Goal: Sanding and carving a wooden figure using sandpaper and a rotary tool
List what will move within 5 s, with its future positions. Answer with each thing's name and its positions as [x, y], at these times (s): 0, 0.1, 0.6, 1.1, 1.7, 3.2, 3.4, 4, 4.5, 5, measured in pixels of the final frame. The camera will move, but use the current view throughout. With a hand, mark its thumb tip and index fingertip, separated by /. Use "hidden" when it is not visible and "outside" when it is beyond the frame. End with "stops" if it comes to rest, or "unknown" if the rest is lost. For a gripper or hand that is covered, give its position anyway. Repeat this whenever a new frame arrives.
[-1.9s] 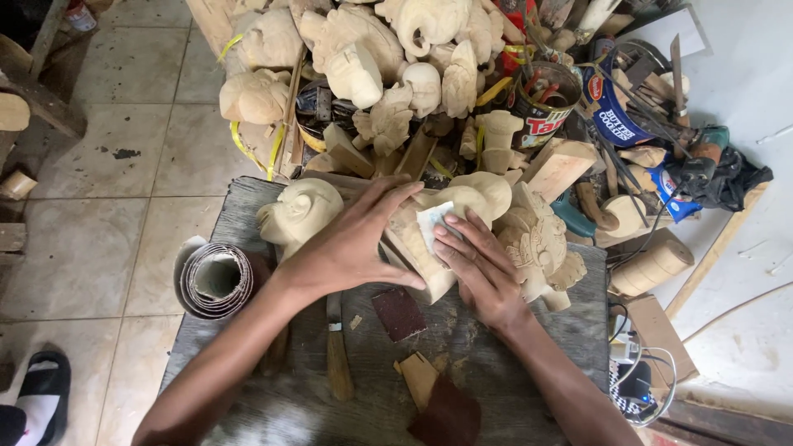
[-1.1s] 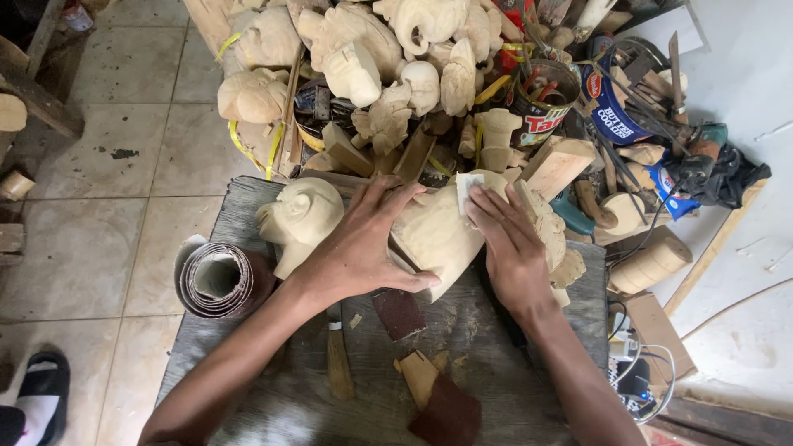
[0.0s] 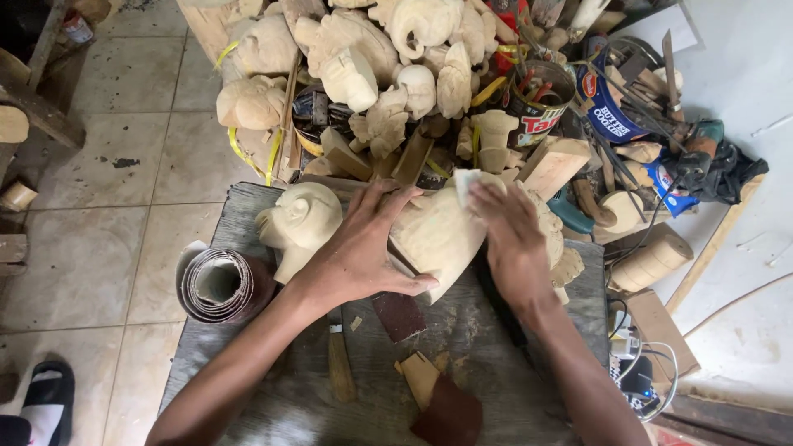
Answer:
small white-backed sandpaper piece: [468, 188] [444, 209] [471, 190] [454, 202] [465, 193] [437, 213] [467, 191] [453, 213] [473, 192] [467, 194]
right hand: [478, 215]/[471, 197] [449, 240]/[443, 222] [483, 223]/[471, 206] [467, 229]/[463, 213] [474, 219]/[464, 204] [456, 260]/[446, 238] [487, 218]/[471, 204] [469, 258]/[456, 234] [485, 221]/[474, 205] [477, 223]/[468, 206]

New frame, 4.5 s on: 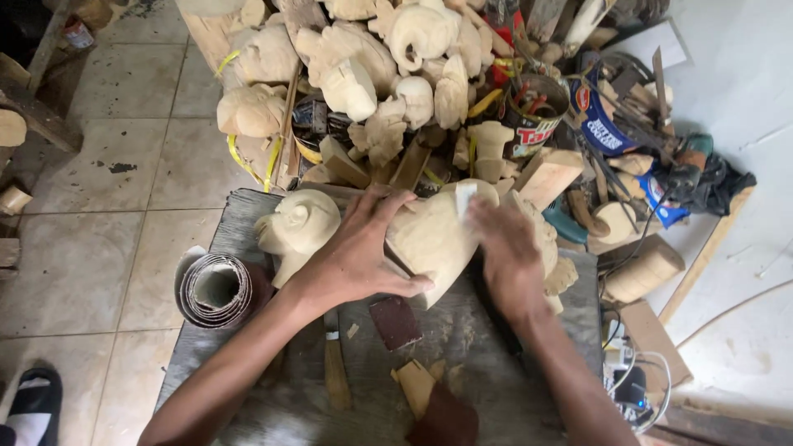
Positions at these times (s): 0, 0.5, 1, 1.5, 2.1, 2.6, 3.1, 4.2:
small white-backed sandpaper piece: [467, 199] [461, 202] [423, 231] [413, 236] [446, 203] [433, 208] [418, 237] [521, 191]
left hand: [425, 293]/[415, 195] [425, 293]/[416, 198] [428, 296]/[415, 199] [434, 300]/[421, 198] [440, 307]/[421, 201] [437, 304]/[415, 200] [435, 297]/[418, 196] [426, 292]/[413, 195]
right hand: [479, 228]/[468, 213] [471, 230]/[462, 213] [459, 235]/[450, 220] [435, 267]/[419, 253] [464, 219]/[462, 211] [443, 249]/[444, 246] [444, 272]/[426, 260] [541, 209]/[533, 202]

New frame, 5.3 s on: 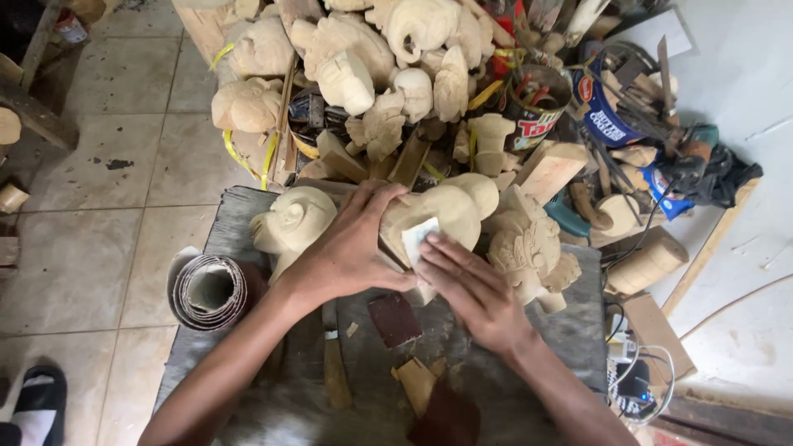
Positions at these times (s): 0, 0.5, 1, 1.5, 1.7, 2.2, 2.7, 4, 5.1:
wooden torso figure: [436, 228] [436, 233] [433, 233] [433, 233] [431, 231] [430, 232] [431, 232] [432, 233] [418, 229]
small white-backed sandpaper piece: [421, 240] [474, 206] [463, 205] [451, 209] [462, 197] [461, 199] [460, 200] [447, 210] [468, 274]
left hand: [422, 288]/[408, 189] [422, 287]/[408, 190] [421, 286]/[409, 189] [421, 282]/[409, 190] [422, 278]/[406, 189] [421, 277]/[404, 188] [421, 280]/[404, 188] [423, 282]/[405, 192] [432, 288]/[394, 178]
right hand: [432, 281]/[416, 269] [496, 232]/[485, 220] [473, 232]/[464, 219] [472, 252]/[461, 235] [476, 227]/[460, 215] [475, 231]/[460, 218] [476, 229]/[457, 214] [459, 247]/[455, 226] [479, 270]/[459, 260]

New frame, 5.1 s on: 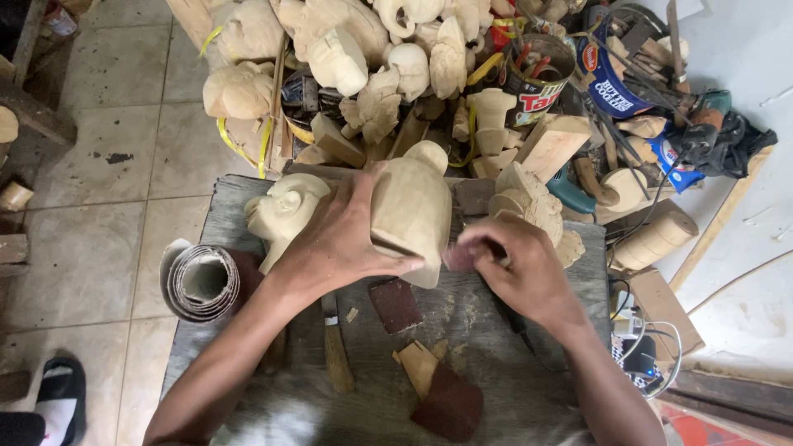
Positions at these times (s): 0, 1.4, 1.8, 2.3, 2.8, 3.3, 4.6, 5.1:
wooden torso figure: [410, 211] [410, 211] [405, 230] [417, 229] [413, 242] [398, 264] [408, 250] [408, 250]
small white-backed sandpaper piece: [463, 255] [459, 326] stops
black rotary tool: [498, 282] [498, 282] [498, 282] [498, 282] [498, 282] [498, 282] [469, 276] [473, 278]
left hand: [425, 271]/[384, 159] [423, 280]/[376, 146] [423, 248]/[383, 152] [431, 260]/[389, 184] [426, 283]/[387, 190] [399, 231]/[382, 210] [418, 269]/[388, 205] [422, 271]/[390, 202]
right hand: [476, 250]/[455, 240] [421, 284]/[466, 176] [431, 308]/[467, 197] [427, 318]/[475, 210] [483, 315]/[477, 268] [508, 323]/[483, 281] [477, 304]/[477, 227] [476, 324]/[487, 223]

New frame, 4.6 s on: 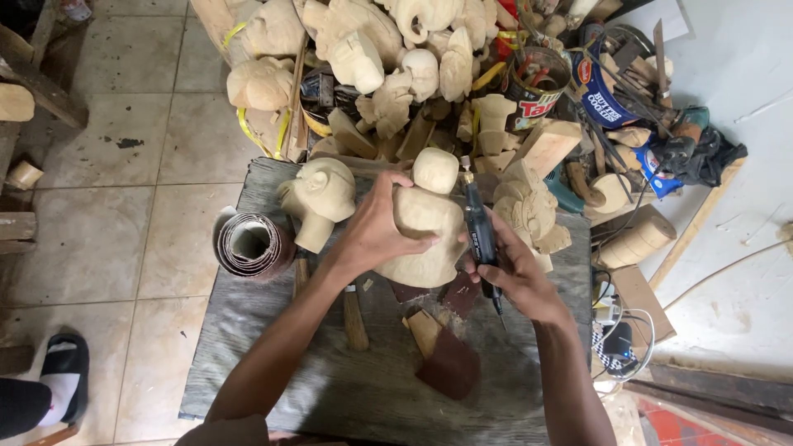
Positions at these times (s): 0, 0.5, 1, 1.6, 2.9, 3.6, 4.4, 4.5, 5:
wooden torso figure: [425, 223] [425, 223] [427, 221] [433, 218] [432, 211] [434, 212] [431, 204] stops
black rotary tool: [481, 235] [483, 239] [481, 243] [475, 235] [485, 235] [497, 238] [488, 218] [502, 212] [497, 209]
left hand: [433, 238]/[409, 185] [437, 239]/[411, 182] [438, 237]/[411, 182] [435, 299]/[420, 172] [412, 291]/[441, 177] [418, 295]/[436, 165] [411, 281]/[420, 161] [414, 281]/[423, 160] [419, 274]/[419, 158]
right hand: [480, 272]/[483, 207] [478, 290]/[492, 203] [477, 272]/[485, 219] [471, 252]/[472, 216] [481, 251]/[484, 215] [495, 251]/[497, 215] [495, 236]/[483, 198] [507, 232]/[491, 196] [487, 216]/[480, 180]

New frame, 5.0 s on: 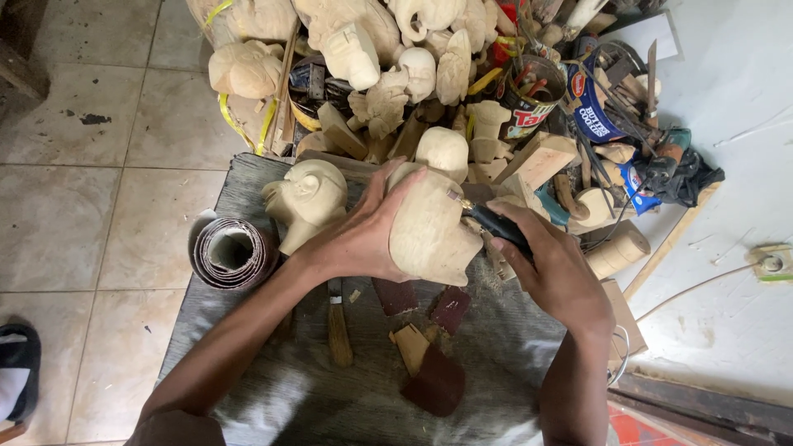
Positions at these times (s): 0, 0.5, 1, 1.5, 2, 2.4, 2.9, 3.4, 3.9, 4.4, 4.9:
black rotary tool: [501, 228] [503, 226] [506, 237] [509, 231] [510, 231] [509, 233] [511, 228] [511, 227] [513, 229] [517, 225] [516, 223]
right hand: [492, 236]/[488, 199] [499, 236]/[485, 213] [497, 245]/[483, 219] [500, 241]/[484, 216] [504, 235]/[489, 212] [503, 240]/[486, 212] [502, 238]/[491, 210] [508, 242]/[495, 217] [507, 236]/[493, 212] [511, 230]/[496, 205] [509, 228]/[495, 204]

